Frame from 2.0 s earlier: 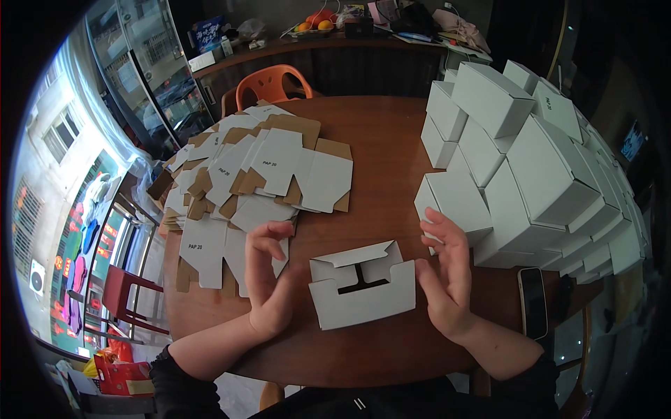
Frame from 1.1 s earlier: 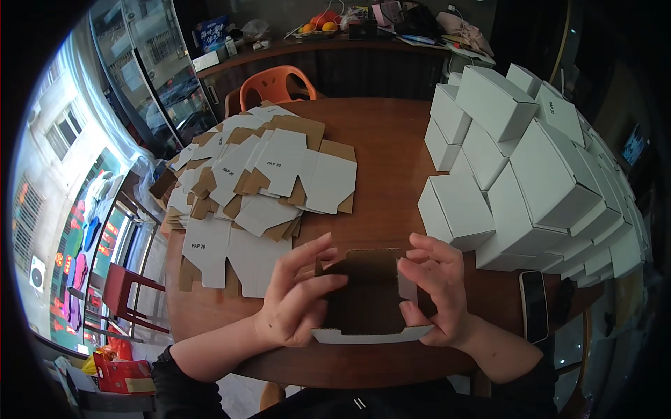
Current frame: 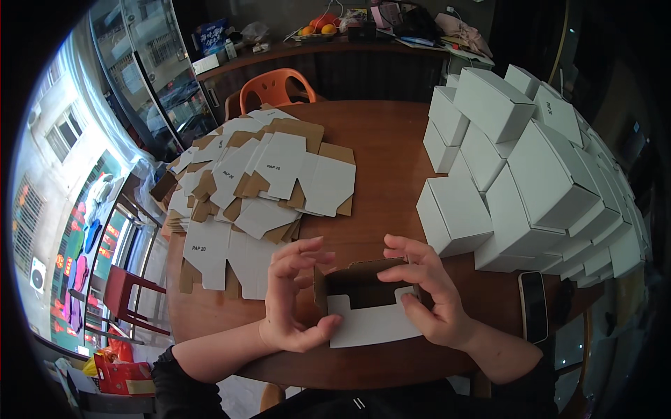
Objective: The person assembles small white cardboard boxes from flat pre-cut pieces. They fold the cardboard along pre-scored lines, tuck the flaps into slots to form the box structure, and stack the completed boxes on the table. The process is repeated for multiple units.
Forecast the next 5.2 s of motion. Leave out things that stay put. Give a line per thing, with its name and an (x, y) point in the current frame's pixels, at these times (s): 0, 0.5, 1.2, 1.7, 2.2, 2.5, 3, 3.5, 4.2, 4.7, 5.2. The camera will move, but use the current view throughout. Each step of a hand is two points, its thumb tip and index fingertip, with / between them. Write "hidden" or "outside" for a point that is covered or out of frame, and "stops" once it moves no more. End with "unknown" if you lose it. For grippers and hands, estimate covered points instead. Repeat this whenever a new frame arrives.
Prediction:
white cardboard box: (370, 304) (371, 301) (370, 301) (371, 301) (372, 301) (372, 301) (370, 300) (371, 303) (373, 303) (372, 301) (370, 252)
left hand: (335, 317)/(311, 256) (342, 315)/(334, 277) (351, 320)/(354, 284) (340, 305)/(354, 268) (338, 303)/(350, 256) (337, 302)/(351, 258) (335, 298)/(345, 255) (337, 324)/(353, 300) (368, 352)/(362, 310) (365, 336)/(371, 272) (347, 282)/(340, 225)
right hand: (411, 297)/(382, 277) (414, 300)/(381, 263) (414, 301)/(383, 259) (406, 302)/(391, 257) (402, 276)/(397, 234) (400, 278)/(387, 244) (407, 280)/(392, 253) (414, 301)/(386, 308) (387, 321)/(383, 306) (456, 288)/(411, 259) (402, 320)/(436, 225)

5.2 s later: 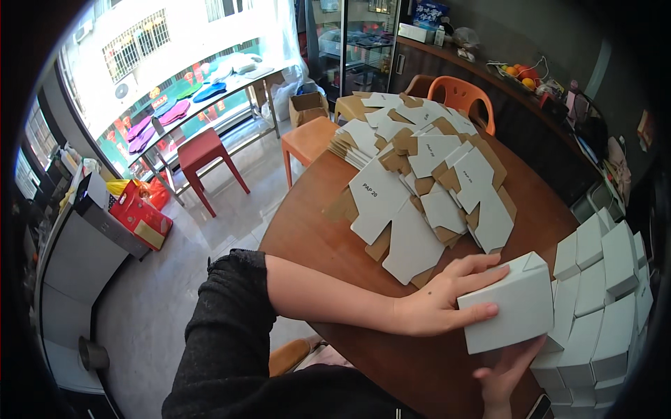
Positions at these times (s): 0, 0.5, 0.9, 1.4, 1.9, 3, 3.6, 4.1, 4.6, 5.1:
white cardboard box: (507, 306) (514, 316) (498, 318) (492, 320) (485, 314) (478, 321) (449, 351) (484, 320) (477, 290) (498, 301)
left hand: (490, 318)/(508, 271) (488, 327)/(509, 268) (457, 365)/(502, 251) (455, 361)/(503, 260) (452, 347)/(498, 248) (482, 293)/(492, 286) (471, 316)/(476, 330) (472, 316)/(493, 268) (460, 271)/(476, 275) (462, 335)/(493, 244)
right hand: (486, 371)/(543, 318) (471, 372)/(555, 330) (464, 383)/(536, 306) (457, 382)/(527, 305) (474, 380)/(523, 309) (550, 383)/(536, 354) (534, 332)/(508, 315) (502, 344)/(521, 315) (529, 331)/(527, 312) (500, 351)/(517, 349)

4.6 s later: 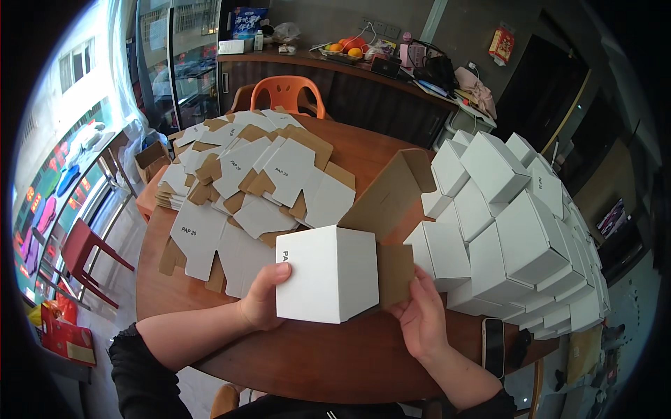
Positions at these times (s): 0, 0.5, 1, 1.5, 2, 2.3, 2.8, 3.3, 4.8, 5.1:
white cardboard box: (330, 273) (348, 276) (356, 303) (374, 369) (377, 381) (373, 374) (373, 374) (373, 372) (375, 355) (350, 304)
left hand: (286, 269)/(325, 259) (325, 325)/(311, 228) (319, 361)/(329, 263) (330, 404)/(372, 300) (335, 411)/(381, 324) (332, 404)/(373, 315) (333, 404)/(374, 315) (335, 402)/(373, 314) (337, 392)/(366, 290) (315, 321)/(329, 244)
right hand: (415, 282)/(405, 264) (387, 317)/(406, 306) (407, 340)/(394, 315) (404, 268)/(404, 255) (388, 238)/(395, 229) (387, 238)/(395, 228) (386, 238)/(395, 227) (386, 239)/(394, 227) (379, 352)/(386, 324) (395, 350)/(412, 323)

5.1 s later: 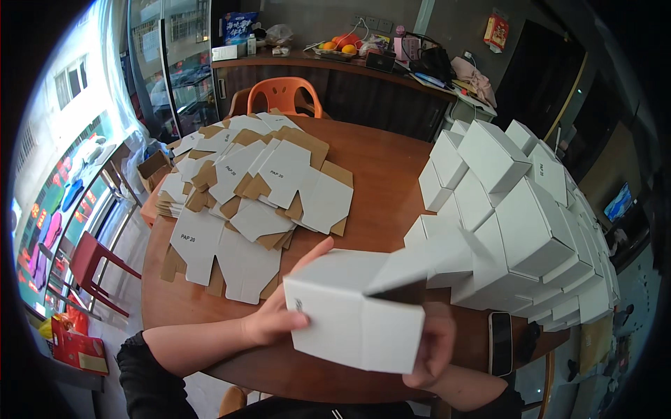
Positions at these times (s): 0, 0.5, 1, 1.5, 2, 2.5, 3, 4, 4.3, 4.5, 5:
white cardboard box: (346, 304) (361, 290) (356, 294) (356, 299) (356, 302) (357, 302) (358, 308) stops
left hand: (309, 322)/(326, 244) (300, 270)/(338, 272) (303, 265)/(331, 238) (323, 289)/(324, 247) (329, 297)/(326, 246) (330, 296)/(335, 248) (320, 297)/(339, 291) (320, 346)/(341, 291) (330, 348)/(336, 291) (329, 342)/(333, 290) (332, 342)/(341, 286)
right hand: (395, 349)/(410, 322) (429, 316)/(435, 273) (410, 304)/(407, 265) (399, 302)/(398, 268) (387, 305)/(400, 264) (387, 304)/(393, 265) (412, 291)/(406, 259) (405, 293)/(404, 289) (404, 295)/(404, 290) (405, 295)/(405, 292) (410, 290)/(411, 290)

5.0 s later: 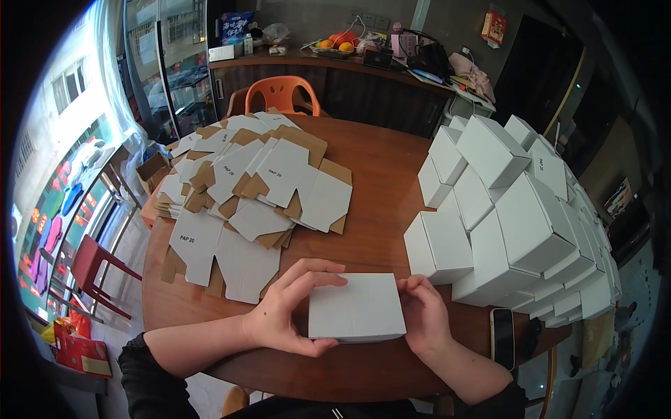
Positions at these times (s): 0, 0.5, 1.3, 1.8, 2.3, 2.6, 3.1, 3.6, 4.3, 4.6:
white cardboard box: (356, 308) (351, 313) (348, 316) (352, 317) (352, 320) (353, 322) (346, 291) (348, 293) (330, 278) (352, 300)
left hand: (332, 341)/(341, 285) (327, 344)/(343, 292) (325, 348)/(349, 302) (327, 349)/(362, 325) (329, 356)/(358, 341) (331, 365)/(361, 341) (330, 332)/(353, 309) (332, 332)/(358, 313) (316, 334)/(337, 306) (334, 342)/(362, 326)
right hand: (410, 287)/(411, 287) (411, 284)/(414, 287) (411, 289)/(414, 291) (413, 287)/(418, 290) (417, 284)/(422, 288) (433, 278)/(440, 288) (434, 278)/(441, 293) (432, 279)/(439, 292) (432, 277)/(438, 297) (429, 278)/(434, 294)

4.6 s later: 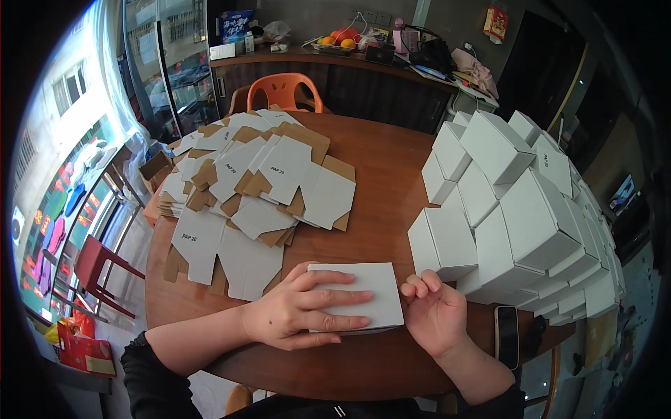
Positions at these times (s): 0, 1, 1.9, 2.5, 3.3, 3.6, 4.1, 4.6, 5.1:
white cardboard box: (355, 297) (355, 294) (355, 296) (363, 287) (435, 315) (434, 288) (443, 256) stops
white cardboard box: (441, 242) (441, 242) (441, 242) (441, 242) (441, 242) (438, 220) (435, 201) stops
flat pre-cut cardboard box blank: (308, 179) (308, 179) (308, 179) (308, 179) (308, 179) (308, 179) (305, 190) (309, 196) (315, 206)
left hand: (337, 340)/(366, 324) (334, 356)/(354, 313) (331, 333)/(364, 321) (328, 317)/(358, 304) (304, 256)/(302, 212) (288, 243)/(287, 205) (283, 243)/(282, 209) (282, 232)/(273, 199) (292, 247)/(284, 215)
right hand: (433, 275)/(438, 291) (365, 349)/(376, 285) (370, 338)/(365, 279) (369, 334)/(373, 295) (437, 358)/(457, 312) (429, 326)/(457, 286) (426, 282)/(430, 265) (386, 306)/(389, 304) (369, 319)/(375, 315)

